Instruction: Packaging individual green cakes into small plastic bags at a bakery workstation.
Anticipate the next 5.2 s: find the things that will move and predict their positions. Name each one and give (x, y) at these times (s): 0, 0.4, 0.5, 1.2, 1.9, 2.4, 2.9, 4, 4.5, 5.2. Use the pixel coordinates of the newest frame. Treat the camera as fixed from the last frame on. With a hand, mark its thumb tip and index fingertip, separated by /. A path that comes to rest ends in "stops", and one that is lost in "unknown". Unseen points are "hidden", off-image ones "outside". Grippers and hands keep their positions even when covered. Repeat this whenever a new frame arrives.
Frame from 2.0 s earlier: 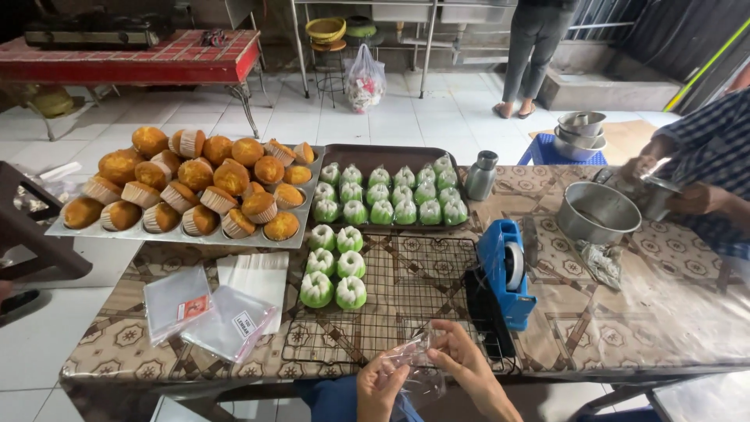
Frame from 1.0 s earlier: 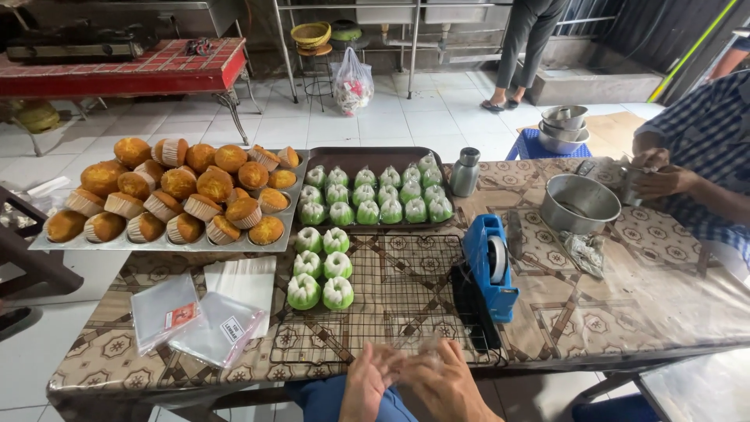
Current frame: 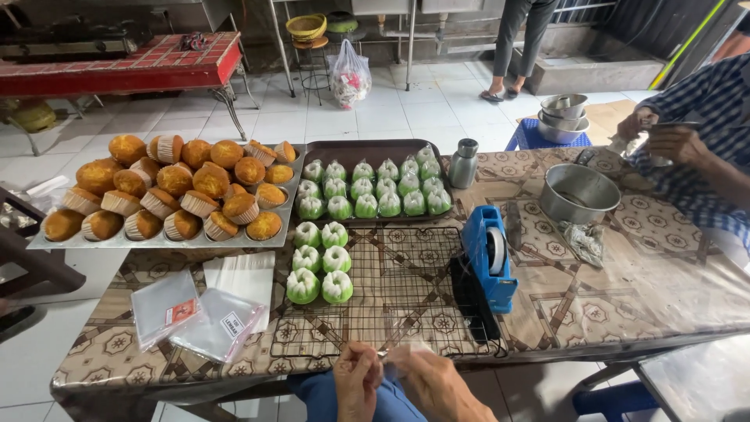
small clear plastic bag: (398, 358) (396, 364) (400, 352) (403, 364) (396, 370) (385, 362) (331, 345) (306, 350) (315, 343) (350, 345)
green cake with white top: (337, 287) (337, 287) (337, 287) (337, 287) (337, 287) (337, 287) (337, 287) (331, 291) (382, 329) (376, 342)
left hand: (372, 348)/(368, 358) (371, 346)/(369, 354) (370, 345)/(369, 352) (365, 356)/(378, 333) (371, 353)/(380, 346) (351, 339)/(365, 342) (286, 337)/(307, 333) (253, 352)/(272, 346) (274, 343)/(285, 342) (325, 336)/(326, 333)
right hand: (400, 368)/(386, 359) (402, 372)/(382, 358) (407, 366)/(388, 346) (395, 389)/(379, 365) (394, 384)/(370, 369) (370, 384)/(348, 367) (379, 299)/(369, 298) (328, 289)/(340, 267) (394, 322)/(384, 312) (393, 341)/(390, 333)

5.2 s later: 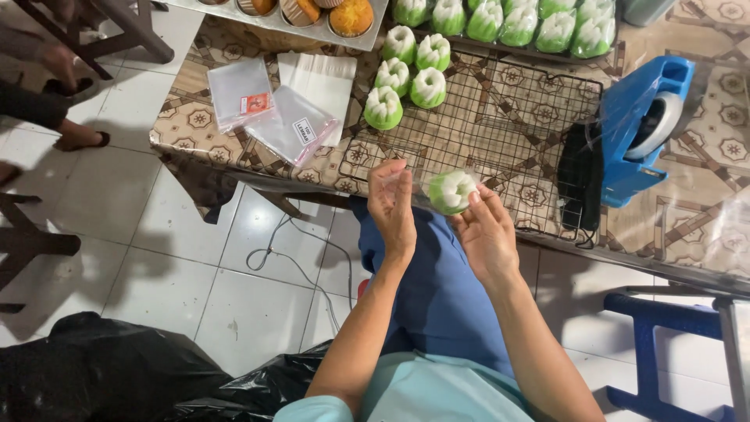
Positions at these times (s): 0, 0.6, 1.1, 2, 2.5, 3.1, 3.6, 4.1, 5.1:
small clear plastic bag: (429, 188) (431, 193) (440, 188) (434, 177) (450, 178) (455, 180) (451, 183) (425, 205) (417, 252)
green cake with white top: (451, 192) (433, 201) (439, 194) (437, 188) (451, 180) (456, 183) (451, 184) (427, 203) (414, 252)
left hand: (404, 171)/(405, 167) (405, 170)/(415, 161) (491, 219)/(497, 188) (494, 209)/(494, 208) (493, 218)/(498, 221) (459, 224)/(451, 214) (436, 214)/(439, 211) (449, 252)/(450, 244) (363, 233)/(404, 206)
right hand: (473, 197)/(471, 189) (457, 213)/(452, 186) (458, 215)/(453, 197) (466, 216)/(461, 204) (469, 211)/(460, 214) (468, 201)/(464, 177) (462, 203)/(460, 190) (440, 212)/(430, 203) (433, 239)/(416, 228)

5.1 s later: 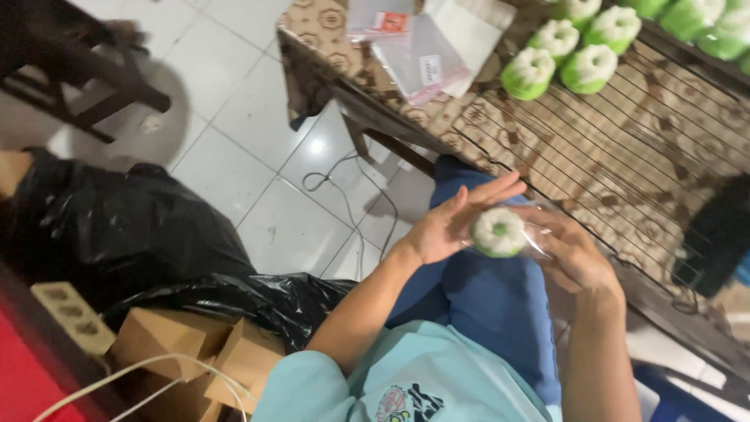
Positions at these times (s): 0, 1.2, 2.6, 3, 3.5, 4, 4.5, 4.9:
small clear plastic bag: (506, 233) (508, 225) (549, 234) (544, 230) (516, 233) (508, 247) (516, 237) (532, 233)
green cake with white top: (498, 232) (502, 226) (543, 237) (537, 237) (510, 238) (501, 255) (503, 244) (520, 235)
left hand: (468, 190)/(517, 181) (505, 195)/(543, 188) (536, 195)/(565, 207) (543, 201)/(564, 205) (516, 194)/(543, 182) (522, 217)/(525, 219) (522, 199)/(535, 176) (505, 238)/(516, 230)
right hand: (526, 228)/(509, 210) (537, 235)/(528, 233) (579, 235)/(581, 215) (563, 231)/(557, 217) (534, 241)/(518, 212) (516, 241)/(501, 240) (518, 252)/(501, 231) (525, 260)/(525, 214)

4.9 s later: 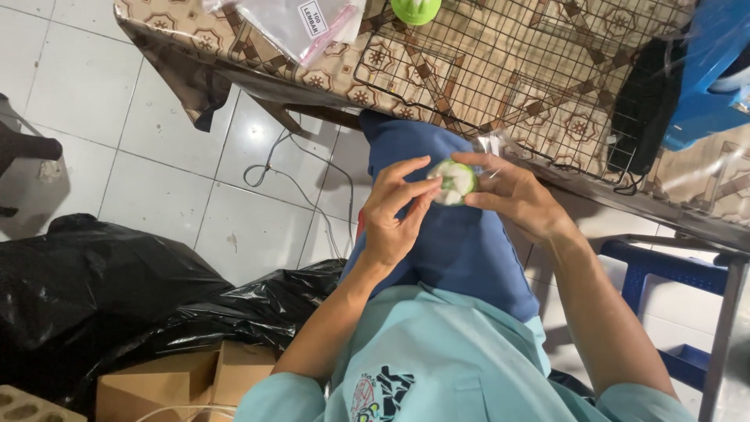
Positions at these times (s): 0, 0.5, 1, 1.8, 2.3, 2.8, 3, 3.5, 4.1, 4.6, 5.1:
small clear plastic bag: (462, 176) (455, 179) (454, 182) (433, 199) (422, 210) (418, 212) (417, 210) (399, 203) (366, 187) (361, 185) (375, 185)
green cake with white top: (451, 182) (446, 184) (443, 185) (423, 213) (415, 223) (411, 224) (412, 222) (390, 218) (354, 208) (355, 206) (366, 204)
left hand: (435, 191)/(442, 180) (418, 199)/(414, 170) (411, 199)/(413, 177) (405, 194)/(415, 198) (413, 185)/(424, 199) (412, 184)/(428, 190) (407, 181)/(422, 191) (383, 181)/(403, 188) (335, 172)/(360, 174) (333, 170)/(360, 170) (345, 163)/(372, 161)
right hand: (464, 203)/(453, 156) (456, 205)/(453, 165) (454, 210)/(456, 164) (445, 224)/(432, 190) (438, 237)/(418, 199) (436, 240)/(415, 205) (439, 234)/(417, 190) (441, 215)/(433, 214) (408, 137)/(399, 125) (394, 152)/(382, 146) (408, 140)/(402, 128)

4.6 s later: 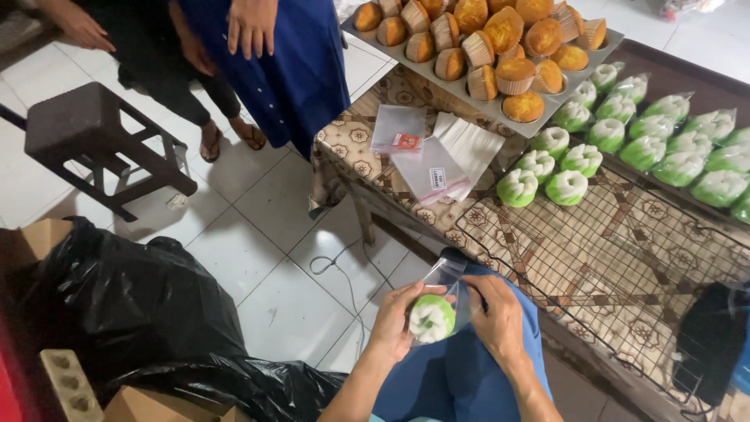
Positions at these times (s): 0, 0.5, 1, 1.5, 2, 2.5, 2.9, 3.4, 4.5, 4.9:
small clear plastic bag: (439, 304) (452, 308) (489, 329) (506, 329) (510, 321) stops
green cake with white top: (431, 318) (441, 320) (475, 340) (502, 333) (507, 330) stops
left hand: (425, 282)/(445, 291) (437, 281)/(456, 287) (480, 299)/(497, 311) (504, 302)/(511, 291) (539, 304)/(520, 294) (526, 286)/(527, 288) (538, 307)/(518, 290) (521, 296)/(521, 296) (526, 297)/(531, 294) (524, 297)/(528, 298)
right hand: (473, 289)/(464, 280) (489, 283)/(486, 272) (515, 309)/(515, 286) (527, 300)/(525, 299) (526, 290)/(533, 275) (526, 290)/(529, 282) (538, 294)/(527, 287) (536, 292)/(532, 285) (537, 292)/(535, 288) (570, 287)/(563, 283)

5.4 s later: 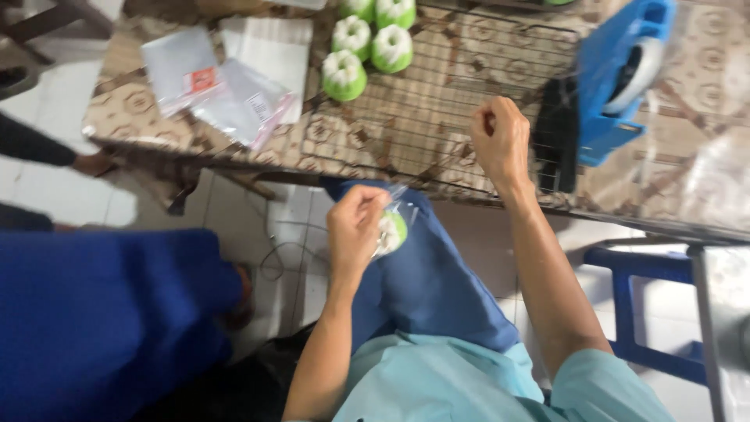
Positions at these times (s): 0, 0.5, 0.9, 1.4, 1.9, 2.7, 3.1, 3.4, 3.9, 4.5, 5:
small clear plastic bag: (393, 223) (393, 226) (392, 222) (385, 223) (380, 224) (375, 232) (377, 233) (374, 229) (372, 229) stops
green cake with white top: (389, 231) (390, 232) (389, 229) (386, 231) (380, 233) (374, 242) (376, 242) (374, 238) (371, 240) (371, 242) (370, 235)
left hand: (381, 197)/(387, 194) (386, 197)/(393, 199) (388, 194)/(389, 193) (382, 191)/(387, 188) (368, 201)/(365, 201) (363, 205)/(364, 210) (365, 203)/(365, 211) (349, 200)/(355, 210) (346, 200)/(353, 212) (350, 198)/(357, 210) (337, 197)/(346, 209)
right hand: (483, 116)/(483, 118) (584, 47)/(593, 34) (638, 17)/outside (400, 220)/(398, 198) (400, 217)/(401, 214) (395, 223)/(402, 223) (397, 221)/(404, 215) (404, 209)/(402, 199) (412, 200)/(399, 197) (398, 217)/(404, 214) (403, 208)/(397, 208)

